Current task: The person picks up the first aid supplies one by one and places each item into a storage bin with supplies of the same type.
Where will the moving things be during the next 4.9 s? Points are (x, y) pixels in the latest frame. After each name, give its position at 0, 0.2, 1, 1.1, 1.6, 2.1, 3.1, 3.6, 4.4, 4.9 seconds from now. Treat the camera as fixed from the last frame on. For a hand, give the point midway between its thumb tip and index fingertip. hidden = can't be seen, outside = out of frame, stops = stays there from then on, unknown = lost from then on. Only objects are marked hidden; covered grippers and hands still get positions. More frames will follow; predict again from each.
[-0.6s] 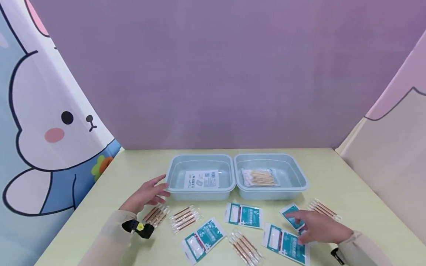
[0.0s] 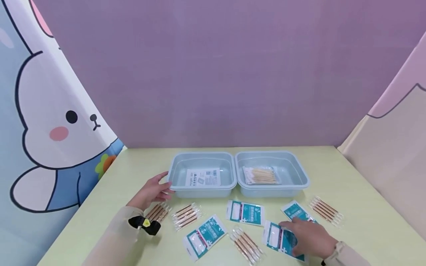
teal and white bandage packet: (285, 241) (285, 241) (281, 240) (279, 236) (267, 208) (242, 185) (206, 165) (201, 167) (207, 176) (208, 182)
right hand: (284, 242) (283, 241) (281, 232) (280, 228) (268, 200) (243, 176) (206, 159) (201, 161) (202, 165) (201, 166)

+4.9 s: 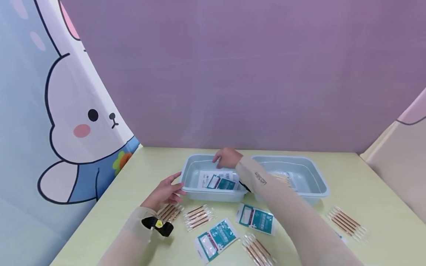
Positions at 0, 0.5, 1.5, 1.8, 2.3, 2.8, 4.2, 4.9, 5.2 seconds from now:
teal and white bandage packet: (217, 240) (217, 240) (217, 240) (213, 239) (213, 240) (212, 237) (212, 199) (213, 171) (212, 167)
right hand: (213, 167) (208, 187) (212, 232) (214, 239) (214, 242) (212, 237) (209, 192) (210, 164) (210, 161)

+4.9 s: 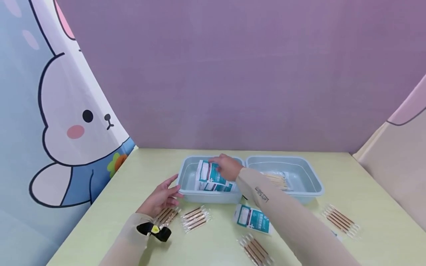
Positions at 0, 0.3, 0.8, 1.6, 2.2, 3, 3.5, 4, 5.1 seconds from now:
teal and white bandage packet: (214, 173) (212, 169) (214, 173) (221, 171) (221, 172) (217, 184) stops
right hand: (210, 166) (210, 163) (214, 166) (220, 163) (222, 164) (232, 166) (268, 185) (318, 199) (322, 224)

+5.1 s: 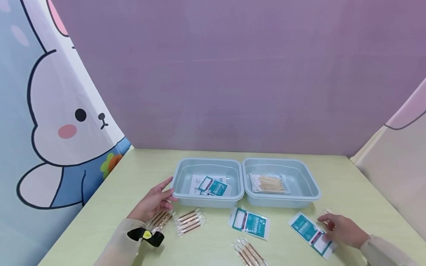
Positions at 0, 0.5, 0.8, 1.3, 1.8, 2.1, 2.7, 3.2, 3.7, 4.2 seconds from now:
teal and white bandage packet: (312, 235) (312, 235) (312, 235) (309, 233) (299, 221) (283, 206) (259, 188) (242, 178) (214, 169) hidden
right hand: (319, 230) (319, 234) (319, 237) (316, 229) (306, 218) (290, 201) (266, 184) (249, 174) (221, 164) unknown

